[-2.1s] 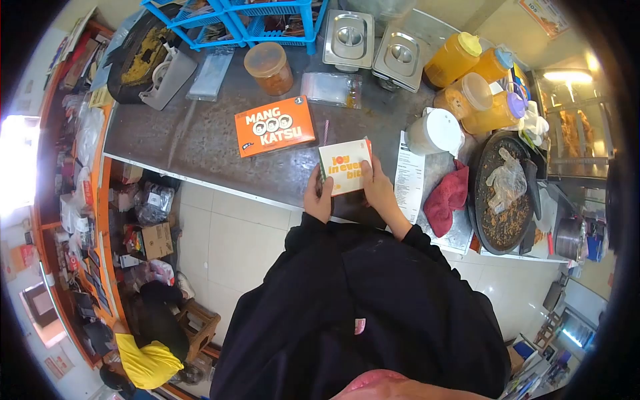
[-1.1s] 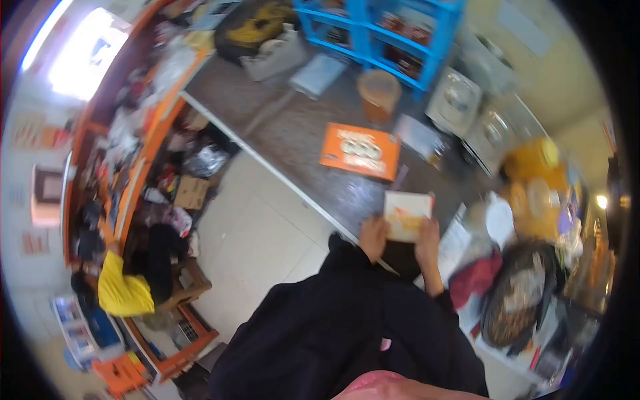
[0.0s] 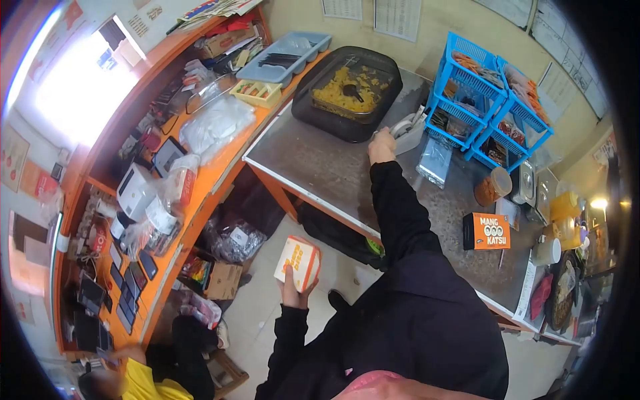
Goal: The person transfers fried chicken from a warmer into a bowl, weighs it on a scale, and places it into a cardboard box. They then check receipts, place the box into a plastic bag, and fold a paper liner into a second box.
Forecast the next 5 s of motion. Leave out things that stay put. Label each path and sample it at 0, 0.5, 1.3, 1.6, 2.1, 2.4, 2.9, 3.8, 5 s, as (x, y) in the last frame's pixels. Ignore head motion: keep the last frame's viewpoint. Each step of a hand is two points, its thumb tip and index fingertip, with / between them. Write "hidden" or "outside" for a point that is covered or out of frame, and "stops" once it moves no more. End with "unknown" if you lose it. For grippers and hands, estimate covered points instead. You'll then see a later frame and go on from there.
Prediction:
small white food box with orange lettering: (298, 264) (301, 192) (482, 230) (495, 219) stops
printed receipt with QR code: hidden hidden hidden hidden (109, 235) (109, 235) (116, 228) (103, 236) (338, 213)
left hand: (287, 266)/(296, 259) (282, 193)/(295, 188) (476, 227)/(469, 216) (437, 292)/(441, 268) (238, 331)/(230, 325) (171, 302)/(165, 292) (124, 241)/(114, 244) (128, 236)/(112, 241) (342, 188)/(337, 166)
right hand: (385, 124)/(378, 127) (356, 151)/(352, 159) (490, 238)/(495, 225) (507, 226)/(517, 224) (175, 251)/(184, 254) (109, 248)/(109, 246) (111, 223)/(114, 219) (114, 229)/(115, 227) (341, 235)/(338, 236)

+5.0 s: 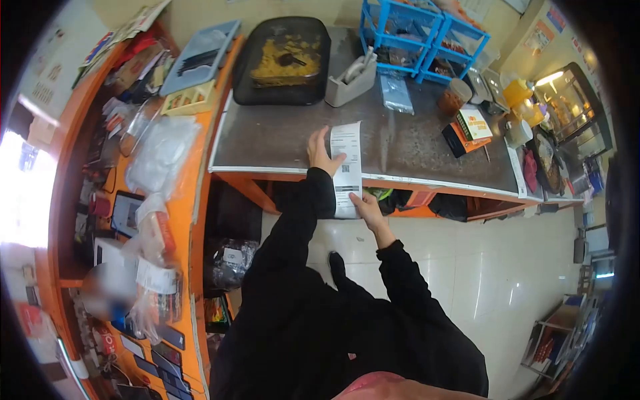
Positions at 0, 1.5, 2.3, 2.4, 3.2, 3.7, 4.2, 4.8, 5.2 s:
printed receipt with QR code: (346, 172) (322, 161) (154, 306) (143, 320) (174, 369) (218, 349) (299, 300) (366, 128) (346, 125)
short printed order slip: hidden (347, 139) (120, 279) (107, 297) (76, 360) hidden hidden hidden hidden
left hand: (335, 148)/(325, 127) (329, 167)/(320, 153) (146, 297)/(147, 294) (133, 315)/(135, 310) (177, 373)/(174, 367) (188, 359)/(177, 351) (294, 302)/(290, 284) (338, 99)/(317, 80) (351, 85)/(336, 74)
right hand: (351, 194)/(348, 196) (355, 134)/(358, 107) (122, 270)/(107, 262) (106, 289)/(95, 284) (69, 358)/(65, 350) (90, 375)/(80, 371) (298, 302)/(301, 278) (370, 108)/(377, 105) (358, 108)/(362, 103)

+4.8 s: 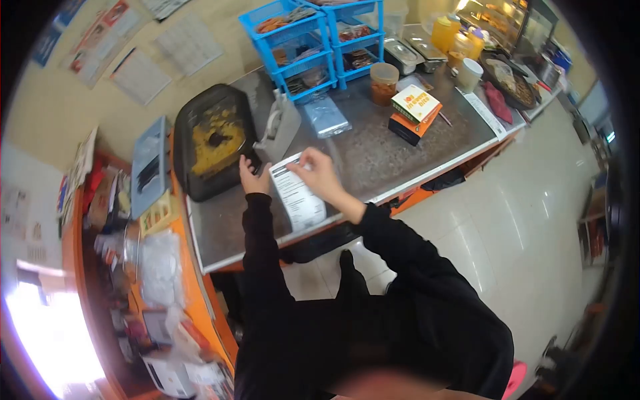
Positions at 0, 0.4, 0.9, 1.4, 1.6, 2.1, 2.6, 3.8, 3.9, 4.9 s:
printed receipt with QR code: (297, 192) (292, 179) stops
pink striped pen: (445, 119) (445, 119) (445, 119) (445, 119) (443, 110) (515, 134) (500, 120) (463, 112) stops
left hand: (268, 164)/(242, 156) (275, 142)/(256, 138) (299, 167)/(270, 158) (445, 157)/(446, 147) (461, 139)/(459, 130) (479, 108)/(471, 95) (487, 118)/(479, 101) (415, 115)/(393, 115) (417, 116)/(396, 113) (413, 147)/(393, 137)
right hand: (292, 170)/(297, 161) (295, 156)/(297, 148) (375, 167)/(377, 152) (449, 119)/(453, 112) (451, 119)/(452, 116) (506, 129)/(507, 127) (491, 117)/(493, 117) (438, 110)/(437, 95) (430, 108)/(430, 95) (464, 122)/(470, 110)

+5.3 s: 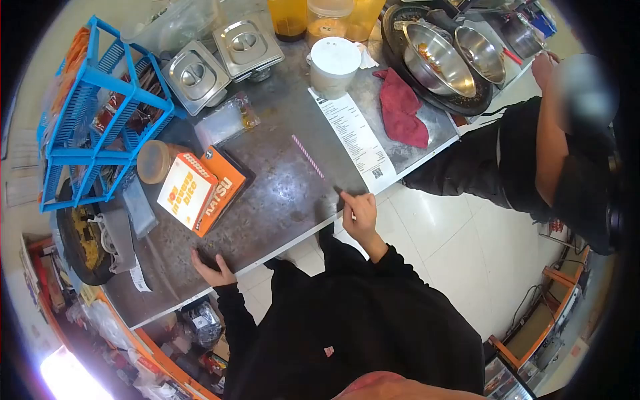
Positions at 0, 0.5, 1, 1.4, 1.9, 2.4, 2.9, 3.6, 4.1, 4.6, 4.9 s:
wrapped black plastic spoon: hidden hidden hidden hidden hidden hidden hidden hidden hidden (38, 232) (46, 278)
left hand: (216, 256)/(193, 250) (213, 258)/(193, 253) (213, 260)/(193, 253) (209, 277)/(190, 266) (145, 326)/(134, 322) (108, 320)/(102, 321) (69, 279)/(67, 277) (56, 214)/(56, 211) (58, 203)/(60, 202) (39, 235)/(38, 238) (43, 275)/(45, 274)
right hand: (347, 202)/(343, 193) (344, 224)/(341, 212) (279, 279)/(281, 276) (225, 254)/(234, 255) (217, 256)/(228, 260) (220, 254)/(227, 253) (228, 265)/(241, 262) (166, 310)/(176, 310) (150, 311)/(158, 311) (105, 293)/(108, 292) (57, 293)/(55, 289)

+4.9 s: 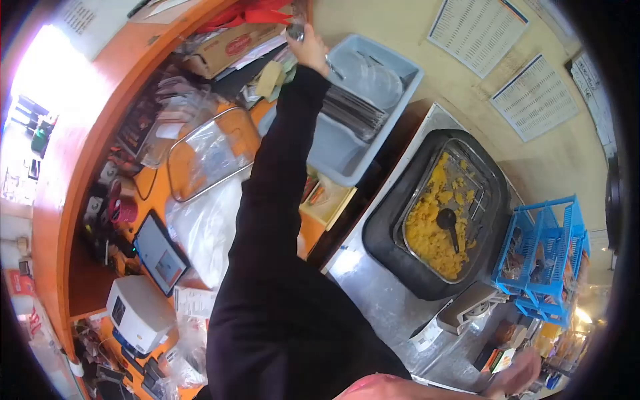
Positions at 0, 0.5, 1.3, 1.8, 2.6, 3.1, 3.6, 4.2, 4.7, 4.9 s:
wrapped black plastic spoon: (297, 33) (279, 146) (302, 139) (367, 209) (271, 286) (222, 284) (214, 292) outside outside outside
clear plastic bag: hidden hidden hidden (275, 222) (238, 273) (227, 255) (225, 269) outside outside outside
left hand: (309, 26)/(309, 31) (256, 214)/(245, 199) (256, 183)/(243, 158) (249, 227)/(255, 226) (226, 267)/(222, 256) (233, 263)/(230, 258) (228, 258)/(222, 249) (250, 325)/(255, 310) (423, 397)/(430, 387) (430, 395)/(436, 383)
right hand: (520, 347)/(525, 342) (289, 160)/(296, 154) (278, 132)/(284, 136) (335, 198)/(331, 182) (268, 284)/(271, 274) (238, 280)/(234, 267) (237, 282)/(237, 277) outside/(418, 393) outside outside

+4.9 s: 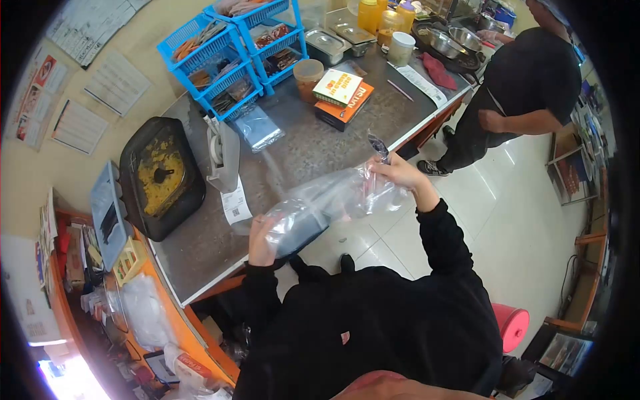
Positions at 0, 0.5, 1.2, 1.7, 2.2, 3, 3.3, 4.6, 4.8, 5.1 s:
small white food box with orange lettering: (338, 87) (338, 87) (338, 87) (338, 87) (338, 87) (331, 87) (331, 91) (284, 110) stops
orange and navy Mang Katsu box: (344, 105) (344, 105) (344, 105) (344, 105) (344, 105) (344, 105) (344, 105) (308, 81) (268, 167) (308, 169)
wrapped black plastic spoon: (379, 149) (385, 186) (406, 209) (446, 146) (294, 185) (296, 100) (296, 100) (296, 100) hidden hidden
clear plastic bag: (325, 203) (324, 200) (327, 218) (346, 203) (282, 177) (297, 140) (296, 131) (289, 155) (293, 160) (284, 168)
left hand: (268, 221)/(269, 208) (324, 219)/(316, 197) (277, 217)/(265, 197) (293, 188)/(302, 192) (214, 195)/(221, 191) (261, 165)/(247, 143) (272, 171)/(242, 140) (274, 194)/(244, 165) (265, 208)/(230, 180) (270, 206)/(237, 178)
right hand: (369, 169)/(367, 174) (371, 196)/(371, 190) (382, 215)/(385, 210) (400, 175)/(401, 162) (319, 183)/(314, 177) (352, 92)/(321, 78) (350, 107)/(320, 79) (322, 104)/(295, 44) (290, 189)/(261, 136) (316, 188)/(281, 170)

